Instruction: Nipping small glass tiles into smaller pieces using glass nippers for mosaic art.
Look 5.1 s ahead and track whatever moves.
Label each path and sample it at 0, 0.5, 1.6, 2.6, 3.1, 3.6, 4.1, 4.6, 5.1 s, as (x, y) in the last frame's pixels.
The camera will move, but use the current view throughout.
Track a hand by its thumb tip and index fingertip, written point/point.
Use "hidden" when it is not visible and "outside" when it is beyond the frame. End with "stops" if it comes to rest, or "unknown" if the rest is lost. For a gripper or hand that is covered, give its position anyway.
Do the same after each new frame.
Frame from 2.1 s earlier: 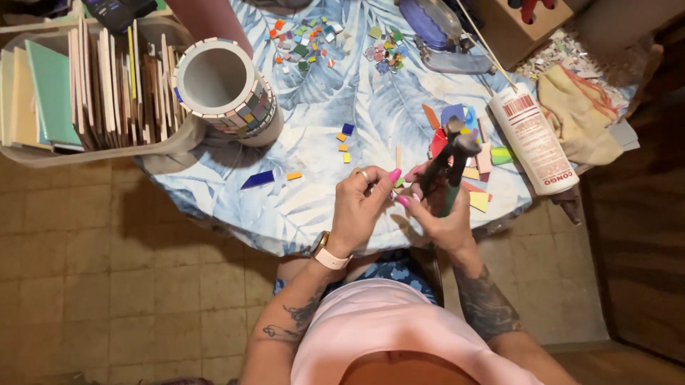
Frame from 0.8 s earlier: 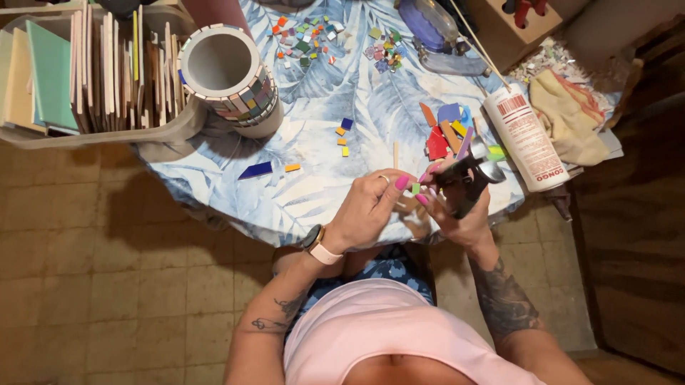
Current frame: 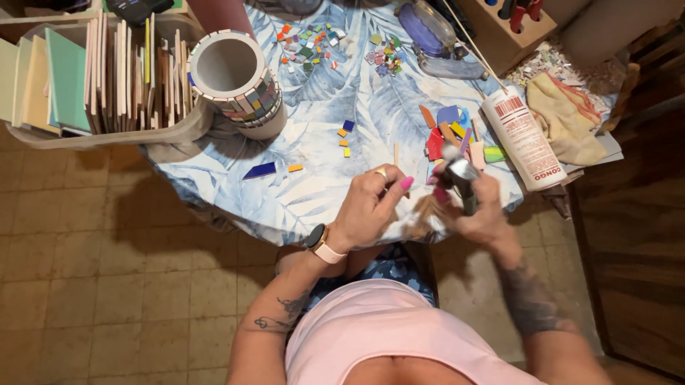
green-handled tile nippers: (462, 180) (443, 186) (445, 188) (448, 191) stops
left hand: (409, 177)/(408, 194) (397, 170)/(391, 189) (399, 174)/(394, 189) (403, 177)/(391, 197) (403, 178)/(396, 193) stops
right hand: (431, 193)/(432, 176) (469, 202)/(451, 174) (471, 205)/(472, 196) (468, 208)/(459, 181) (469, 211)/(464, 192) (472, 214)/(470, 200) (478, 210)/(469, 196) (479, 215)/(458, 186) (484, 217)/(458, 186)

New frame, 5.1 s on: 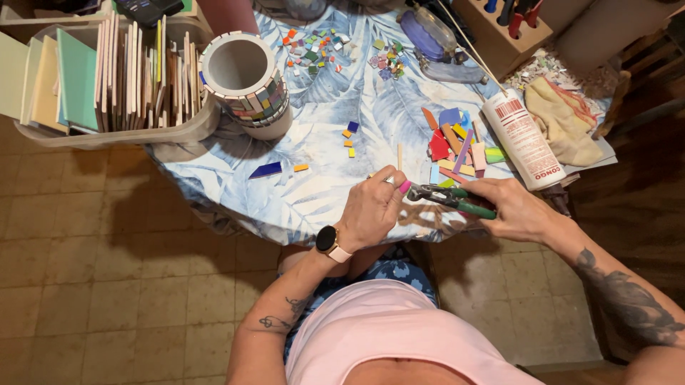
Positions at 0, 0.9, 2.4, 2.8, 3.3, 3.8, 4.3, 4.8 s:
right hand: (484, 219)/(459, 189) (482, 219)/(458, 191) (478, 219)/(461, 202) (474, 221)/(463, 204) (473, 223)/(460, 203) (472, 224)/(461, 205) (474, 220)/(462, 200) (472, 224)/(455, 194)

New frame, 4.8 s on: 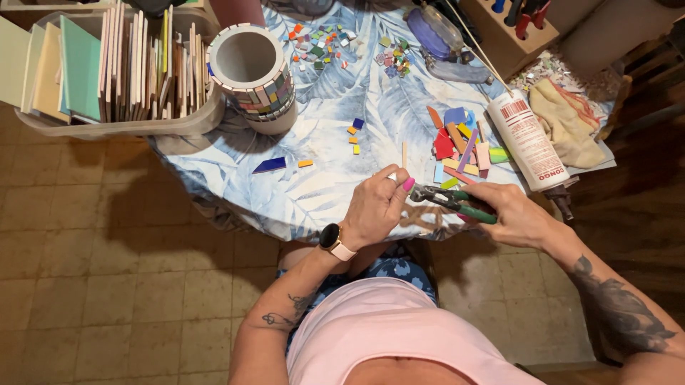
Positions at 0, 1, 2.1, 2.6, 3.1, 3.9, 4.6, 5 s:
green-handled tile nippers: (448, 199) (453, 184) (441, 178) (444, 190) (441, 192) (443, 197) stops
small green tile piece: (411, 191) (410, 192) hidden (402, 180) stops
left hand: (409, 179)/(402, 195) (408, 178)/(406, 196) (409, 177)/(408, 197) (397, 172)/(397, 190) (397, 176)/(395, 192) stops
right hand: (476, 223)/(459, 192) (450, 212)/(449, 183) (421, 191)/(426, 175) (462, 212)/(453, 181) (460, 214)/(449, 185) (464, 224)/(455, 198) (468, 221)/(458, 204) (465, 221)/(451, 198)

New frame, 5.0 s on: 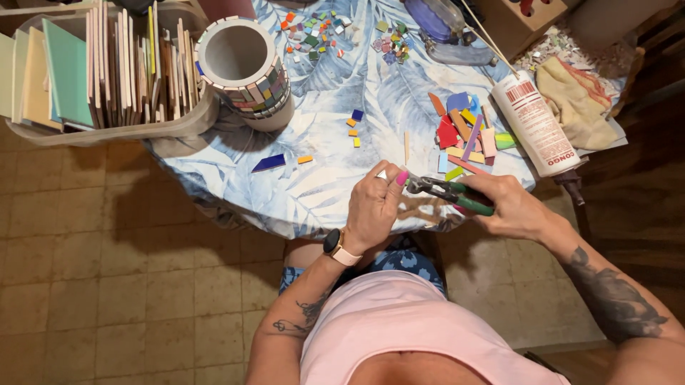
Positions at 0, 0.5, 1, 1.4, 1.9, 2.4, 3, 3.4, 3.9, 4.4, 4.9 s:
green-handled tile nippers: (446, 191) (446, 194) (447, 194) (448, 195) (449, 196) (449, 190) (459, 173) (457, 174) (458, 178) (461, 176) (447, 193)
left hand: (403, 175)/(401, 191) (407, 177)/(403, 193) (408, 176)/(404, 193) (405, 177)/(402, 194) (406, 179)/(404, 194) (400, 175)/(403, 193) (390, 183)/(417, 185) (398, 187)/(421, 190) (406, 175)/(421, 197) (409, 176)/(403, 196) (405, 176)/(395, 195)
right hand: (472, 213)/(456, 190) (468, 219)/(453, 192) (469, 220)/(453, 191) (472, 222)/(454, 193) (471, 221)/(453, 196) (466, 214)/(455, 190) (413, 192)/(430, 171) (419, 184)/(435, 173) (416, 189)/(430, 177) (445, 187)/(443, 177) (469, 213)/(459, 183)

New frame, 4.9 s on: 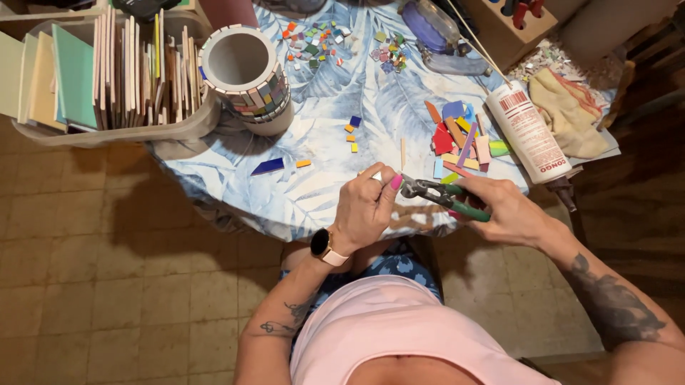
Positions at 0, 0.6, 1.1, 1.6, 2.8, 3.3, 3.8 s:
right hand: (462, 215)/(451, 186) (459, 220)/(446, 190) (457, 224)/(444, 195) (456, 222)/(446, 189) (456, 224)/(445, 202) stops

